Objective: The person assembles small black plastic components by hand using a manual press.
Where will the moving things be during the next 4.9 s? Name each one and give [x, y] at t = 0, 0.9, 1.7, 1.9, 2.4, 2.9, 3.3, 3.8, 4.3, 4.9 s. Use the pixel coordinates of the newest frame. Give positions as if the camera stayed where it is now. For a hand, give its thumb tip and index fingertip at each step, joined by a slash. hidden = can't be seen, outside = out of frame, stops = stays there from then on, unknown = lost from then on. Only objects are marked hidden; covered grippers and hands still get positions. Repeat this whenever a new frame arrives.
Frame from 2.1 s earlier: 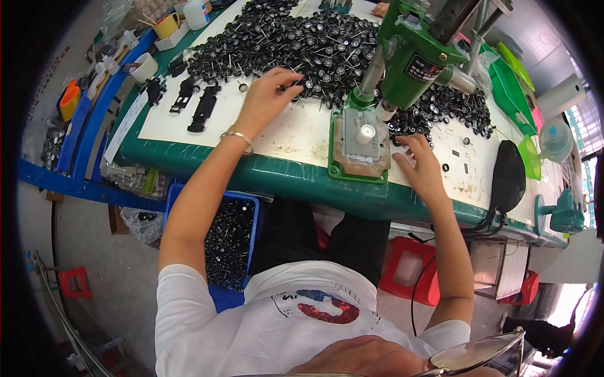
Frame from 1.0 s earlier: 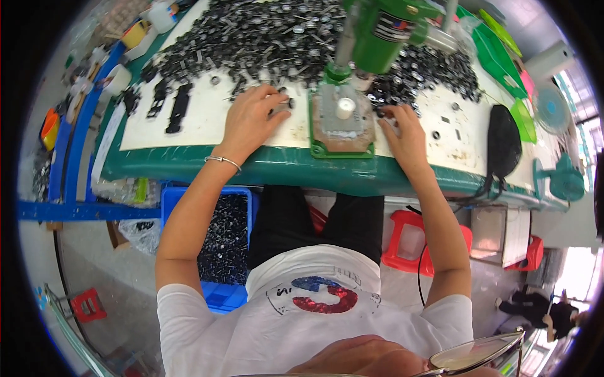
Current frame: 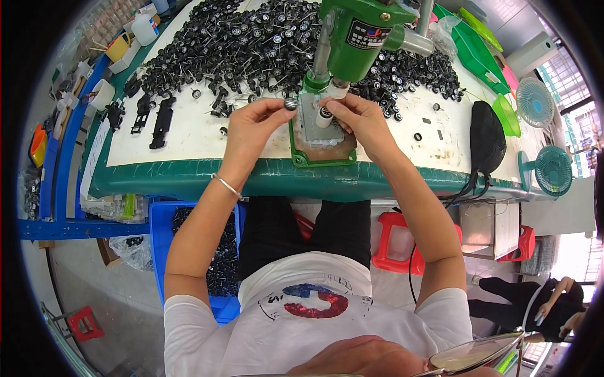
metal press lever: [426, 15] [426, 12] [439, 21] [444, 30] [436, 22] [424, 18] stops
black wheel with axle: [292, 104] [328, 94] [329, 97] [330, 99] [332, 97] [201, 133] [246, 123] [253, 122] [266, 114] [279, 107]
black wheel with axle: [224, 131] [224, 131] [224, 131] [224, 131] [224, 131] [224, 133] [267, 122] [277, 114] [295, 103] [309, 96]
small black wheel: hidden hidden hidden hidden hidden hidden hidden hidden [368, 104] [325, 112]
left hand: [290, 112]/[289, 107] [336, 104]/[337, 99] [333, 108]/[332, 102] [332, 109]/[331, 104] [335, 106]/[334, 87] [221, 131]/[220, 123] [265, 124]/[256, 126] [279, 122]/[277, 118] [297, 112]/[295, 110] [310, 105]/[309, 98]

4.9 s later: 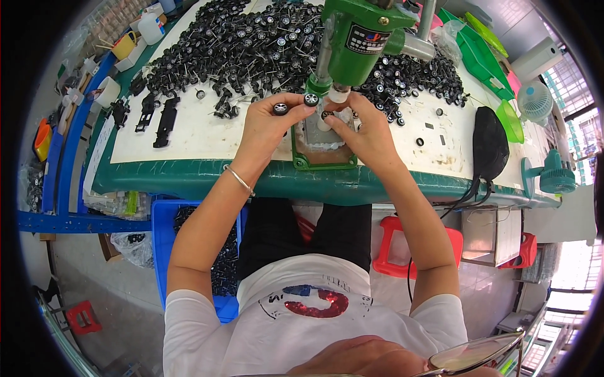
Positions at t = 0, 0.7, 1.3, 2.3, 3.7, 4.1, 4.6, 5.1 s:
metal press lever: [427, 17] [419, 8] [442, 27] [436, 12] [426, 14] [426, 14] [432, 16] [444, 33]
black wheel with axle: [280, 109] [300, 103] [306, 105] [260, 97] [283, 105] [301, 107] [309, 98] [305, 102]
black wheel with axle: [311, 99] [326, 97] [333, 100] [268, 92] [295, 97] [315, 103] [323, 96] [319, 99]
black wheel with axle: hidden hidden hidden hidden [312, 98] [334, 103] [339, 95] [333, 100]
left hand: [311, 108]/[310, 101] [336, 107]/[336, 101] [333, 110]/[333, 103] [285, 92]/[287, 91] [312, 110]/[313, 101] [333, 114]/[330, 104] [338, 106]/[336, 97] [334, 110]/[332, 98]
right hand: [331, 121]/[333, 106] outside unknown

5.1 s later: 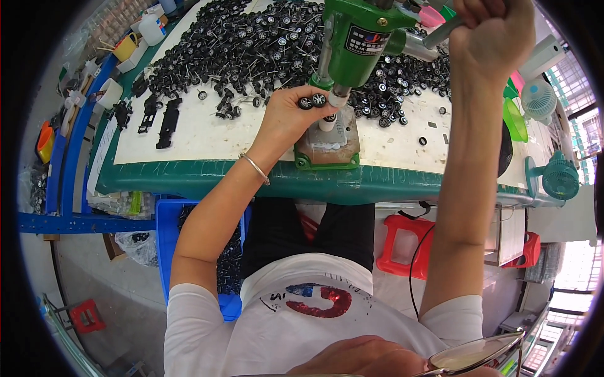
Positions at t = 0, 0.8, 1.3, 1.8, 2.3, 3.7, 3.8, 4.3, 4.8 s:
metal press lever: [444, 32] [431, 9] [425, 20] [425, 20] [425, 20] [438, 20] [441, 25] [444, 30] [432, 9]
black wheel with axle: [305, 103] [258, 93] [254, 97] [264, 113] [279, 109] [299, 105] [299, 105] [308, 107] [238, 98]
black wheel with axle: [319, 100] [265, 89] [268, 98] [272, 109] [289, 104] [310, 102] [310, 103] [317, 104] [248, 90]
black wheel with axle: [333, 100] hidden hidden [283, 103] [302, 100] [323, 99] [324, 100] [329, 101] [258, 85]
black wheel with axle: hidden hidden hidden [297, 100] [317, 99] [333, 101] [334, 102] [300, 92] [268, 86]
small black wheel: hidden hidden hidden [375, 115] [328, 115] [329, 119] [329, 119] hidden hidden
left hand: [334, 110]/[332, 98] [280, 91]/[279, 89] [263, 99]/[265, 90] [298, 110]/[296, 107] [314, 110]/[314, 105] [335, 112]/[333, 102] [335, 113]/[333, 103] [340, 113]/[339, 97] [271, 95]/[274, 86]

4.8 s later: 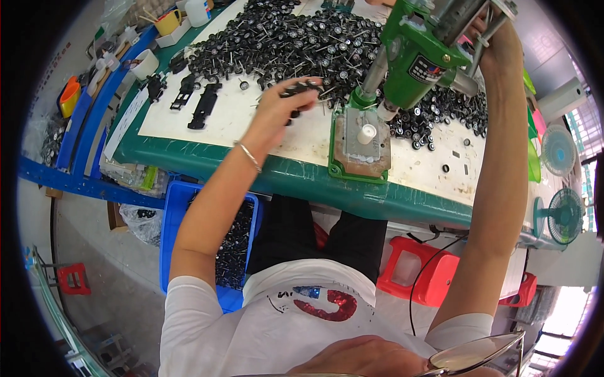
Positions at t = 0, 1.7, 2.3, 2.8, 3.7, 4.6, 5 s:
metal press lever: [479, 49] [476, 51] [481, 54] [487, 63] [495, 76] [480, 57] [480, 57]
black wheel with axle: [286, 93] [339, 111] [353, 109] [350, 111] [360, 112] hidden hidden
black wheel with axle: [297, 89] [353, 109] [362, 109] [358, 110] hidden hidden hidden
black wheel with axle: [308, 86] [352, 98] [376, 100] [371, 102] hidden hidden hidden
black wheel with axle: [317, 89] [358, 107] [375, 110] [369, 112] [374, 112] hidden hidden
left hand: [319, 98]/[322, 91] [366, 119]/[366, 111] [383, 125]/[383, 114] [377, 125]/[377, 113] [384, 125]/[384, 115] [211, 138]/[210, 131] [283, 44]/[277, 34]
right hand: [503, 9]/[487, 5] [381, 135]/[387, 116] outside unknown

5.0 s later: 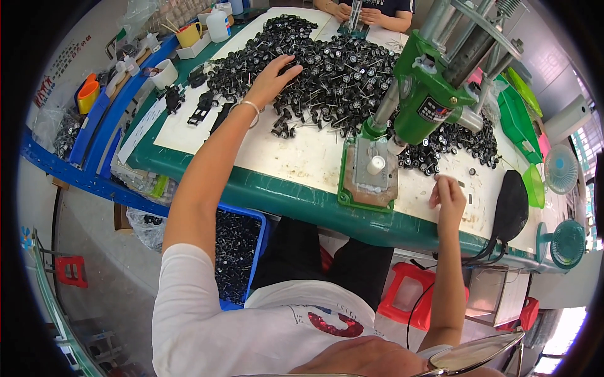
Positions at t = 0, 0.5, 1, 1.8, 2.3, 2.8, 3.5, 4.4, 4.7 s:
black wheel with axle: hidden hidden hidden hidden hidden [319, 161] [299, 156] [323, 175] [324, 175]
left hand: [298, 70]/[293, 59] [307, 79]/[298, 72] [336, 108]/[321, 109] [295, 176]/[290, 167] [295, 166]/[296, 162] [319, 161]/[322, 157] [300, 167]/[300, 155] [321, 180]/[324, 173] [320, 180]/[324, 173]
right hand: [442, 179]/[435, 179] [438, 182]/[430, 183] [440, 183]/[432, 181] [442, 184]/[435, 183] [430, 173]/[427, 171] [408, 175]/[413, 170] [391, 185]/[391, 173] [444, 178]/[444, 172] [413, 203]/[415, 192]

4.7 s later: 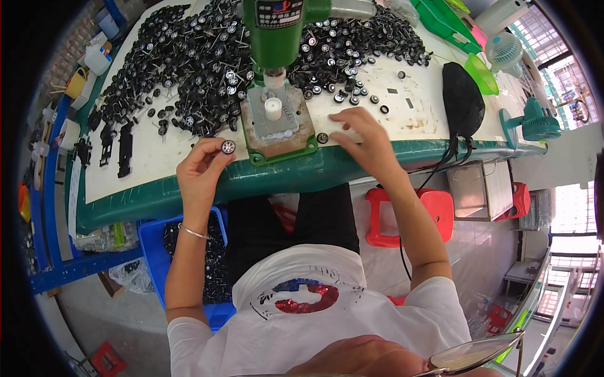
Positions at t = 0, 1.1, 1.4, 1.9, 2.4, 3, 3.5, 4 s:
black wheel with axle: [228, 147] [271, 95] [281, 85] [277, 86] [277, 91] [270, 84] [141, 131] [157, 155]
left hand: [227, 154]/[227, 145] [265, 104]/[264, 98] [284, 93]/[284, 88] [281, 96]/[280, 89] [280, 99]/[279, 88] [278, 97]/[277, 85] [154, 119]/[148, 117] [175, 144]/[171, 140]
right hand: [339, 131]/[337, 120] [320, 72]/[313, 57] outside unknown

